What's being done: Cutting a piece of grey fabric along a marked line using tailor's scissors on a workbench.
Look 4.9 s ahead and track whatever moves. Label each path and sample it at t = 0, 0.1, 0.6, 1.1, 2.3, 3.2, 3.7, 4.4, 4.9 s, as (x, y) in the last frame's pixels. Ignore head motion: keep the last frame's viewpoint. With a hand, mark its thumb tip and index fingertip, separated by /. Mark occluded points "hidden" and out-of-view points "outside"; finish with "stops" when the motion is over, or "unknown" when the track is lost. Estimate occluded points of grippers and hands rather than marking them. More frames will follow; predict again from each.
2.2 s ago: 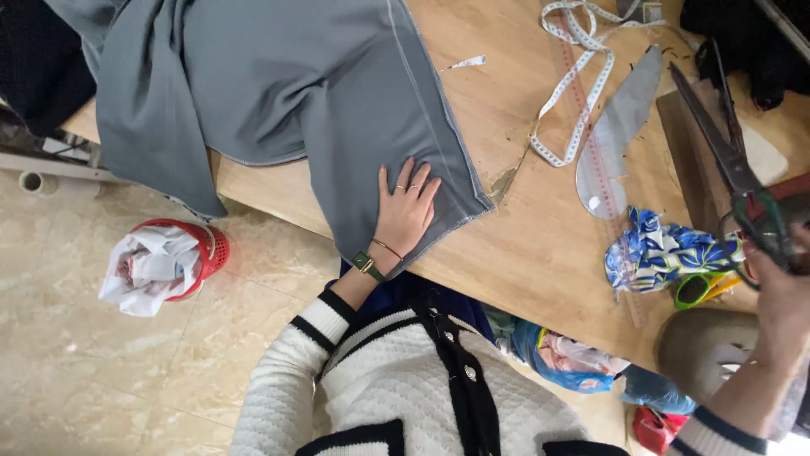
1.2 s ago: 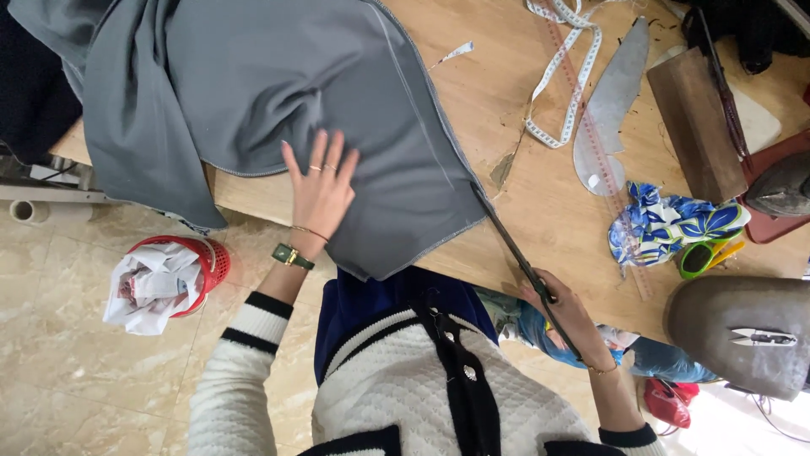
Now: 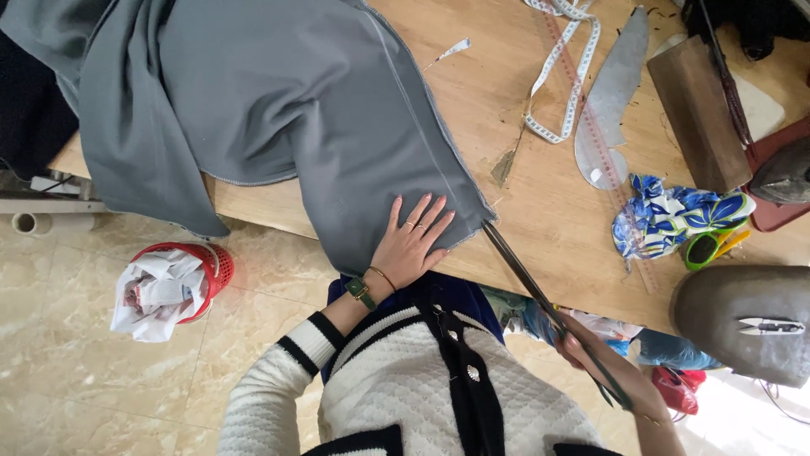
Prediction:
large tailor's scissors with dark green handles: (547, 308) (557, 319) (530, 289) (531, 290) (490, 250) (474, 219) (458, 190) (466, 200) (457, 194)
left hand: (449, 252)/(454, 213) (451, 253)/(453, 211) (450, 254)/(452, 211) (450, 255)/(452, 212) (450, 254)/(450, 207) (448, 256)/(449, 210) (446, 256)/(449, 210) (430, 182)/(434, 153) (423, 164)/(410, 123)
right hand: (562, 340)/(539, 320) (575, 351)/(544, 334) (534, 316)/(525, 289) (534, 311)/(517, 298) (489, 262)/(478, 264) (478, 238)/(474, 248) (455, 206)/(460, 218) (464, 222)/(466, 226) (452, 211)/(453, 223)

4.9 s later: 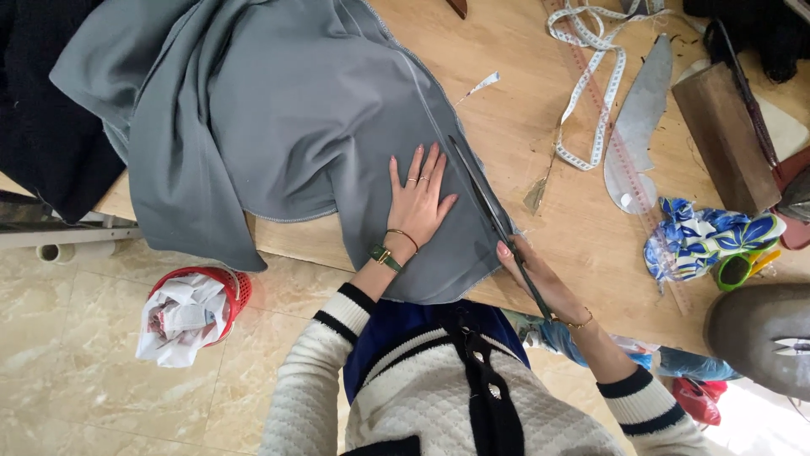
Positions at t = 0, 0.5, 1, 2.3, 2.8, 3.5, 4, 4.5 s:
large tailor's scissors with dark green handles: (500, 228) (495, 223) (494, 218) (584, 223) stops
grey fabric garment: (310, 137) (310, 137) (310, 137) (310, 137) (326, 148) (294, 138) (186, 144) (298, 149)
left hand: (457, 195)/(444, 156) (458, 194)/(444, 154) (458, 194)/(444, 153) (362, 41)/(366, 14) (346, 4)/(354, 7) outside outside outside
right hand: (494, 244)/(490, 252) (497, 234)/(494, 247) (493, 233)/(495, 250) (579, 266)/(602, 232) (459, 164)/(470, 140) (527, 190)/(532, 188) (353, 268)/(355, 243) (431, 260)/(437, 229)

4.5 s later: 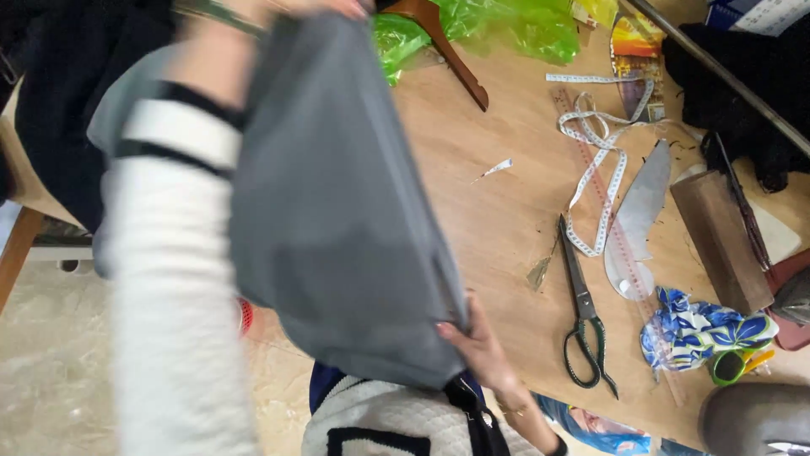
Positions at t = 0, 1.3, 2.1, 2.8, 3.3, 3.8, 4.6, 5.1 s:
grey fabric garment: (329, 209) (283, 189) (299, 210) (323, 174) (344, 170) (345, 171) (341, 177) (341, 177)
narrow grey fabric strip: hidden hidden hidden (530, 291) (535, 305) (521, 271) (534, 263) (542, 263)
left hand: (387, 36)/(394, 31) (349, 78)/(353, 61) (307, 12)/(307, 22) (454, 111)/(458, 88) (482, 291)/(490, 261) (461, 300)/(459, 308) (493, 303)/(502, 268) (491, 277)/(495, 275)
right hand: (440, 327)/(448, 298) (353, 234)/(356, 218) (435, 317)/(423, 310) (540, 311)/(550, 305) (575, 338)/(602, 314) (520, 281)/(518, 272) (513, 262)/(516, 261) (514, 262)/(518, 262)

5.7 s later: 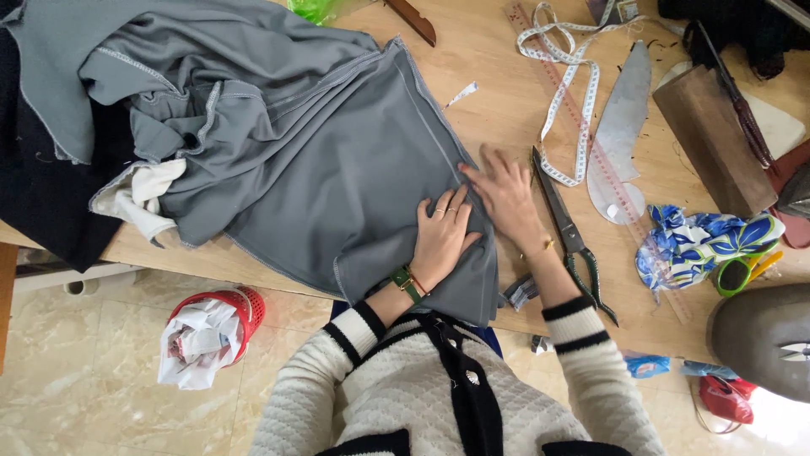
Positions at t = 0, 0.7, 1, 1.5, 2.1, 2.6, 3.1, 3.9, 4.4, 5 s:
large tailor's scissors with dark green handles: (571, 237) (571, 237) (571, 237) (574, 240) (586, 256) (557, 322) (542, 286) (544, 283) (542, 279) (539, 276)
left hand: (477, 233)/(468, 206) (425, 99)/(413, 62) (433, 107)/(420, 67) (480, 251)/(477, 239) (502, 258)/(487, 234) (486, 240)/(483, 246) (491, 244)/(491, 242) (488, 247)/(490, 241) (495, 245)/(500, 239) (499, 245)/(503, 238)
right hand: (471, 185)/(460, 169) (472, 192)/(466, 163) (501, 235)/(499, 211) (584, 290)/(598, 252) (582, 298)/(602, 264) (578, 352)/(549, 335) (554, 303)/(527, 296) (555, 295)/(532, 290) (556, 298)/(531, 296) (547, 295)/(534, 288)

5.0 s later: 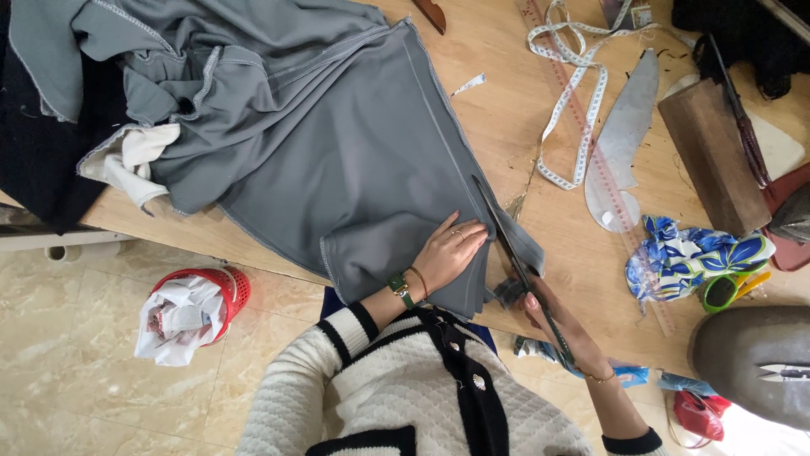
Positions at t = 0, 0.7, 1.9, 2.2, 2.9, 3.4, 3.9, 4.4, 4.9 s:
large tailor's scissors with dark green handles: (521, 272) (514, 263) (487, 214) (484, 203) (473, 173) (466, 162) (463, 152) (452, 128) (444, 99)
grey fabric garment: (297, 137) (297, 137) (297, 137) (297, 137) (297, 137) (289, 132) (309, 146) (313, 145) (318, 142)
left hand: (485, 239)/(489, 233) (484, 241)/(489, 234) (478, 239)/(482, 237) (478, 240)/(481, 237) (480, 248)/(486, 235) (402, 41)/(391, 8) (412, 32)/(398, 33) (412, 32)/(399, 30) (408, 25)/(395, 29)
right hand: (527, 292)/(516, 285) (521, 277)/(509, 296) (480, 220)/(483, 231) (478, 209)/(482, 214) (469, 179)/(474, 197) (463, 178)/(473, 199) (459, 169)/(461, 177) (450, 142)/(456, 165) (438, 110)/(449, 136)

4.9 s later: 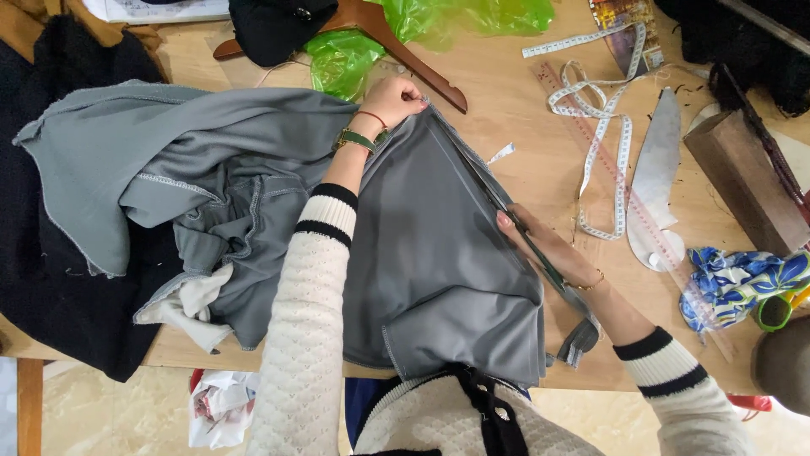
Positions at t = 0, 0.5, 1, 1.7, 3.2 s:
large tailor's scissors with dark green handles: (506, 210) (501, 201) (502, 199) (497, 190) (539, 155)
grey fabric garment: (348, 222) (351, 220) (345, 220) (343, 219) (325, 242)
left hand: (426, 103)/(415, 110) (423, 108)/(401, 107) (425, 106)/(391, 105) (426, 105)/(390, 103) (348, 293)/(352, 289)
right hand: (497, 215)/(509, 234) (491, 208)/(508, 229) (501, 213)/(493, 213) (495, 203)/(498, 219) (525, 207)/(544, 177)

